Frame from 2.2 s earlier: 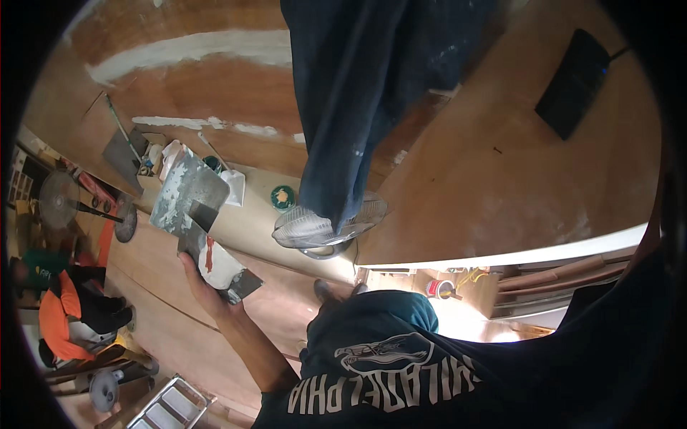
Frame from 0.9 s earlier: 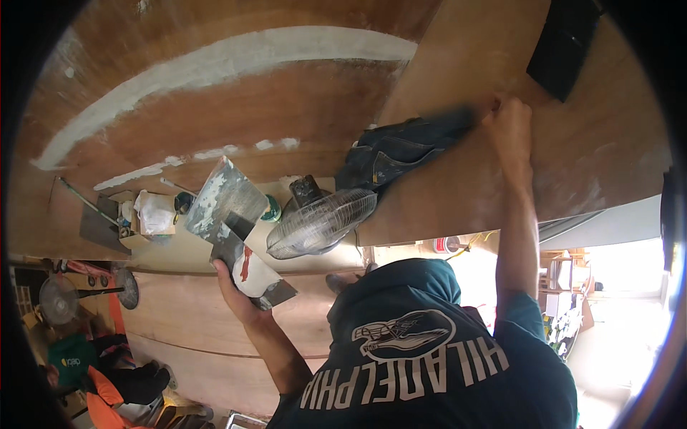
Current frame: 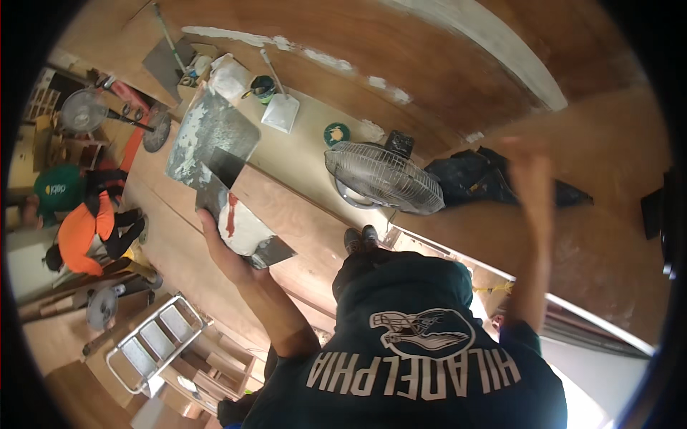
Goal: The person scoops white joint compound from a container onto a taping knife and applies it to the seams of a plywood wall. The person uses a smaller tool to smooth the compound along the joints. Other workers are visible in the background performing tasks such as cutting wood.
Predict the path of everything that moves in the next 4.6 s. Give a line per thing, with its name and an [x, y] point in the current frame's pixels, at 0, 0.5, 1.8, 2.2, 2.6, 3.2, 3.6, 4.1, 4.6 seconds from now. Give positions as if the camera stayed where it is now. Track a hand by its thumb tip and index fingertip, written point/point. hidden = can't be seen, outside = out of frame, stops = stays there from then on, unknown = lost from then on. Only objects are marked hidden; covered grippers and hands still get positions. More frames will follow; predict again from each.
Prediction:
gray pedestal fan with wire cage: [383, 178] [386, 171] [294, 260] [241, 303] [227, 293] [197, 276] [175, 298] stops
metal scraper loaded with filler: [244, 225] [198, 324] [256, 387] [257, 388] [275, 397] [275, 401] [270, 403] [269, 399] [279, 403]
metal scraper with dried white residue: [213, 139] [129, 267] [186, 361] [199, 365] [220, 382] [219, 386] [213, 389] [213, 388] [221, 389]
left hand: [199, 213]/[214, 183] [166, 339]/[163, 310] [228, 409]/[223, 386] [236, 408]/[231, 388] [256, 417]/[250, 400] [259, 423]/[252, 405] [258, 426]/[249, 408] [252, 423]/[247, 401] [262, 426]/[257, 406]
right hand: [509, 148]/[508, 150] [398, 148]/[404, 155] [296, 167]/[313, 168] [253, 210]/[269, 194] [230, 233]/[237, 216] [202, 196]/[213, 193] [233, 108]/[231, 111] [359, 197]/[361, 198] [326, 199]/[330, 201]

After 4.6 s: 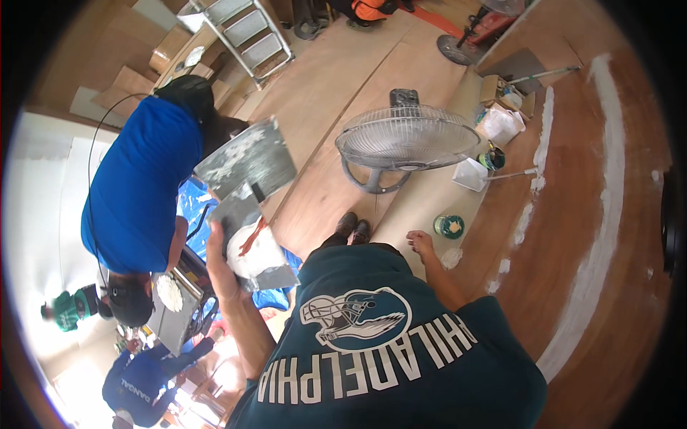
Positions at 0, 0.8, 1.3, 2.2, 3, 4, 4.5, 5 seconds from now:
metal scraper loaded with filler: [251, 245] [253, 244] [254, 231] [246, 232] [243, 235] [249, 175] [322, 80] [385, 60]
metal scraper with dried white residue: [248, 162] [241, 163] [249, 152] [240, 151] [240, 149] [294, 89] [402, 41] [494, 109]
left hand: [210, 225]/[233, 210] [210, 227]/[228, 211] [216, 217]/[231, 203] [207, 217]/[220, 201] [204, 215]/[218, 199] [225, 135]/[253, 118] [326, 35]/[348, 43] [439, 41]/[456, 71]
right hand: [411, 229]/[409, 231] [413, 126]/[420, 123] [410, 117]/[422, 119] [410, 100]/[412, 110] [427, 260]/[427, 261] [408, 250]/[406, 249] [380, 241]/[371, 249] unknown

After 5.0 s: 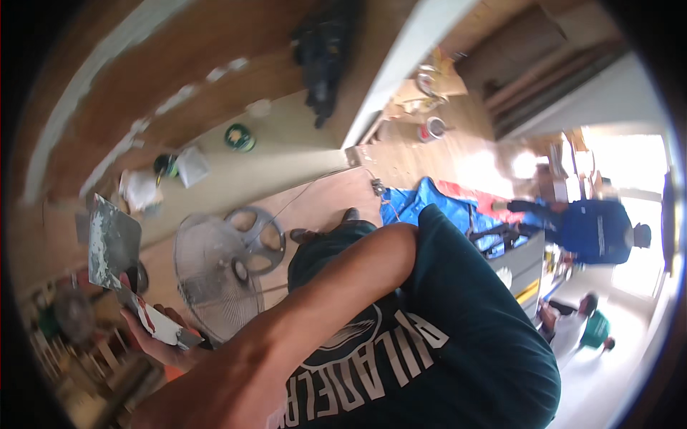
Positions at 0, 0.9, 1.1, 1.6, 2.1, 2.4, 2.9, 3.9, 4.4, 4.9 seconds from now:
metal scraper loaded with filler: [161, 322] [391, 154] [439, 146] [410, 139] [397, 151] [391, 156] [453, 150] [452, 185] [447, 197] [448, 203]
metal scraper with dried white residue: [113, 243] [444, 87] [490, 99] [463, 159] [403, 155] [413, 162] [448, 175] [452, 195] [433, 199] [434, 209]
left hand: [121, 311]/[124, 283] [379, 88]/[398, 112] [442, 90]/[453, 113] [421, 118]/[424, 131] [407, 126]/[417, 155] [421, 137]/[434, 161] [443, 135]/[458, 144] [464, 176]/[466, 186] [449, 188]/[453, 196] [453, 194]/[454, 202]

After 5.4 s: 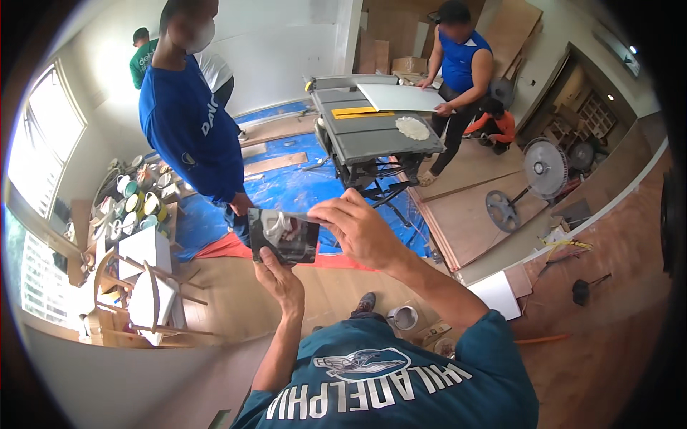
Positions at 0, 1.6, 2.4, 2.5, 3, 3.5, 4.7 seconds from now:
metal scraper loaded with filler: [282, 236] [250, 239] [227, 239] [229, 237] [274, 231] [273, 249] [250, 244]
metal scraper with dried white residue: [305, 218] [254, 230] [293, 225] [288, 234] [306, 219] [284, 247] [255, 249]
left hand: [263, 249]/[270, 236] [233, 250]/[241, 237] [212, 256]/[215, 238] [213, 256]/[214, 236] [266, 260]/[262, 235] [250, 241]/[260, 232] [235, 254]/[235, 238]
right hand: [321, 235]/[309, 225] [270, 240]/[255, 232] [298, 230]/[306, 204] [294, 236]/[305, 208] [299, 221]/[317, 191] [295, 252]/[272, 241] [276, 249]/[258, 241]

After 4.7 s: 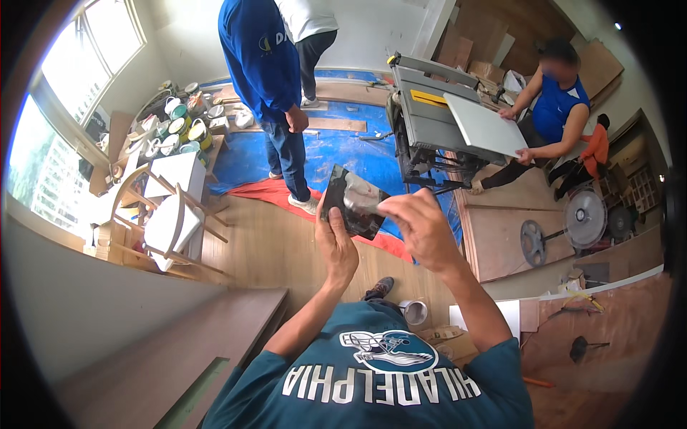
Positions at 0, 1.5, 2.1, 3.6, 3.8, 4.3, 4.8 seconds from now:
metal scraper loaded with filler: [354, 203] [357, 202] [362, 210] [378, 196] [340, 224] [332, 216] [342, 216]
metal scraper with dried white residue: [374, 211] [376, 194] [397, 197] [415, 180] [386, 198] [392, 218] [351, 233]
left hand: [334, 208]/[332, 188] [340, 210]/[339, 191] [331, 205]/[341, 199] [350, 225]/[353, 203] [315, 207]/[330, 199] [311, 203]/[328, 190] [320, 222]/[325, 208]
right hand: [397, 220]/[387, 205] [394, 209]/[386, 194] [415, 207]/[407, 195] [404, 192]/[423, 165] [398, 209]/[396, 193] [401, 231]/[397, 211] [388, 237]/[367, 221]

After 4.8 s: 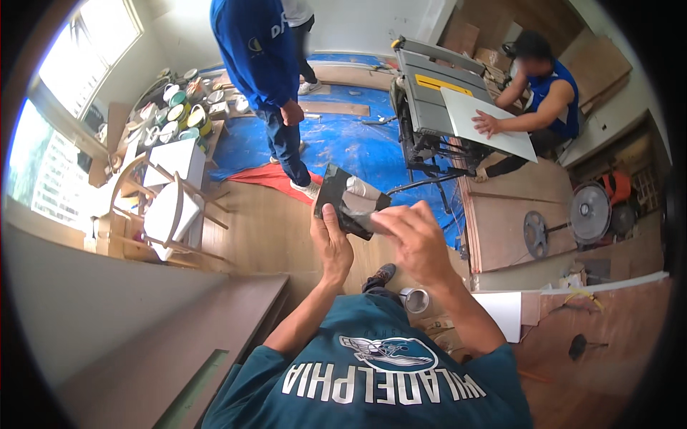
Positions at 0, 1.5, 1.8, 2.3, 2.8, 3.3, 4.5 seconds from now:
metal scraper loaded with filler: [351, 203] [342, 206] [339, 202] [342, 203] [344, 204] [364, 213] [341, 209]
metal scraper with dried white residue: [363, 221] [370, 198] [369, 190] [362, 196] [349, 194] [398, 217] [392, 216]
left hand: [329, 207]/[333, 193] [315, 210]/[326, 196] [315, 206]/[322, 194] [319, 209]/[326, 194] [323, 209]/[327, 194] [331, 206]/[346, 202] [319, 200]/[329, 191]
right hand: [401, 228]/[383, 209] [377, 202]/[371, 189] [377, 199]/[369, 184] [372, 208]/[365, 194] [370, 208]/[363, 197] [397, 227]/[385, 204] [407, 222]/[382, 214]

